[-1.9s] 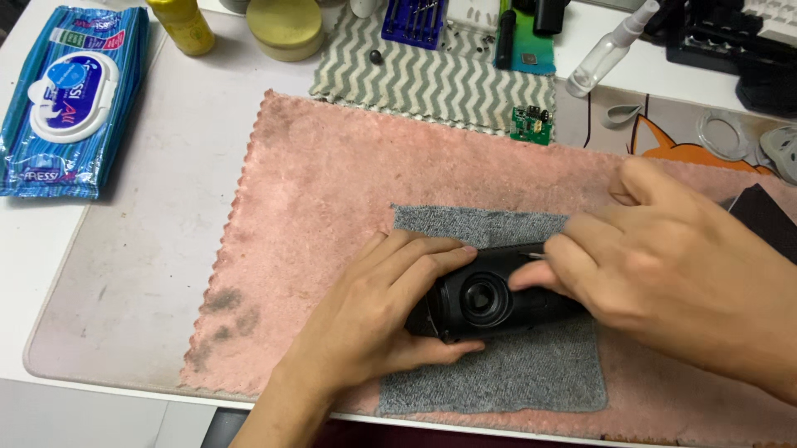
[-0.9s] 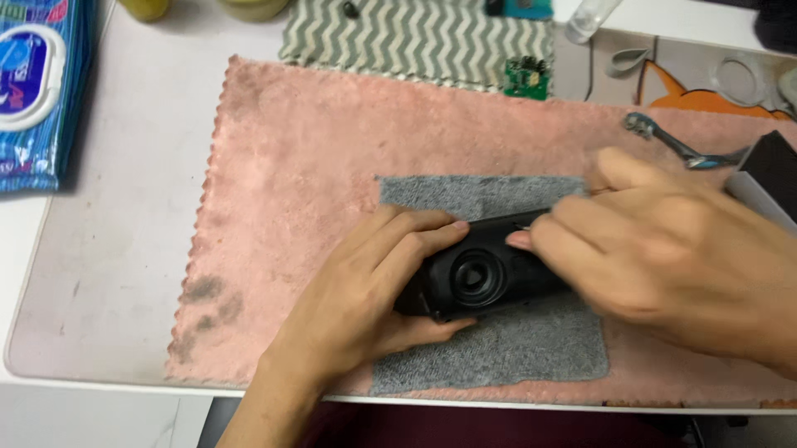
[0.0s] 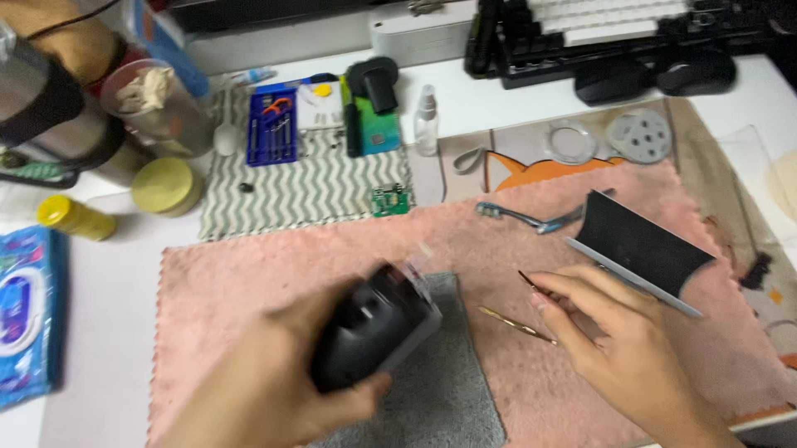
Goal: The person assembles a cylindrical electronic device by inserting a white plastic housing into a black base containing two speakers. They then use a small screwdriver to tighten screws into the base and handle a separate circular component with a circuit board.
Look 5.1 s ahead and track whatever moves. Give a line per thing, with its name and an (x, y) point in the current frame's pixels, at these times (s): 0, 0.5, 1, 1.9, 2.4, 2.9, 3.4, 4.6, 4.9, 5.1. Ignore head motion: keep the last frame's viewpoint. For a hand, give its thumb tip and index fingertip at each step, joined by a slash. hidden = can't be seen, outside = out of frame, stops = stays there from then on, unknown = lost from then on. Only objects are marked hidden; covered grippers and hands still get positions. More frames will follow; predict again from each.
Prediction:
black and white cylindrical speaker body: (374, 330) (220, 308) (219, 313) (199, 312) (220, 282) (208, 295) (190, 314) stops
small metal screwdriver: (533, 284) (374, 254) (350, 258) (379, 251) (379, 251) (379, 251) (379, 251) (379, 251) hidden hidden
round gray plastic end cap: (639, 134) (639, 134) (639, 134) (639, 134) (639, 134) (656, 125) (473, 276) (371, 247) (366, 252) (378, 248)
small green circuit board: (390, 199) (390, 199) (390, 199) (390, 199) (390, 199) (390, 199) (390, 199) (426, 200) (403, 242) (390, 259)
left hand: (379, 391)/(373, 287) (193, 284)/(232, 311) (138, 306)/(246, 249) (152, 295)/(174, 241) (246, 302)/(201, 286) unknown
right hand: (542, 301)/(524, 280) (383, 261)/(366, 248) (349, 277)/(341, 259) (387, 290)/(376, 277) (635, 157)/(665, 88) (668, 134)/(680, 58) (456, 323)/(465, 218) (405, 208)/(410, 173) (385, 243)/(393, 214) (376, 257)/(382, 229)

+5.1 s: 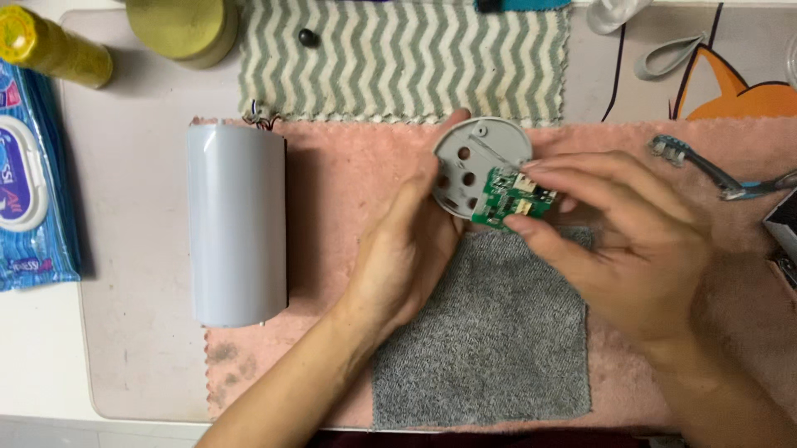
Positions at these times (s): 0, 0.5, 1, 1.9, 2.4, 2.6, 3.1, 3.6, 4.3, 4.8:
round gray plastic end cap: (482, 168) (507, 184) (504, 192) (501, 188) (506, 192) (506, 194) (497, 205) (495, 206) (487, 184) (475, 167)
small green circuit board: (512, 199) (506, 197) (504, 198) (502, 196) (508, 198) (507, 200) (499, 211) (496, 210) (493, 175) (478, 157)
left hand: (432, 160)/(469, 114) (482, 195)/(486, 144) (490, 202)/(494, 156) (462, 193)/(487, 151) (493, 216)/(491, 157) (493, 217)/(493, 158) (500, 204)/(484, 188) (497, 207)/(476, 195) (487, 195)/(480, 156) (461, 172)/(464, 139)
right hand: (512, 208)/(536, 170) (510, 201)/(526, 160) (513, 194)/(519, 172) (559, 192)/(567, 168) (546, 202)/(569, 167) (544, 201)/(571, 170) (542, 206)/(571, 165) (542, 205)/(567, 173) outside outside

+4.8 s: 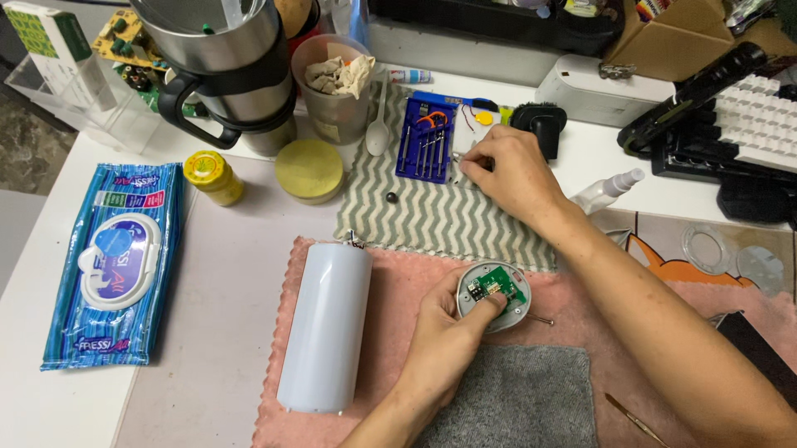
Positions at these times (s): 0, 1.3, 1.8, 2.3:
left hand: (502, 295)/(501, 273) (501, 298)/(493, 261) (502, 294)/(490, 268) (499, 287)/(480, 260)
right hand: (462, 163)/(463, 163) (514, 283)/(519, 281) (512, 287)/(513, 281) (569, 294)/(558, 285)

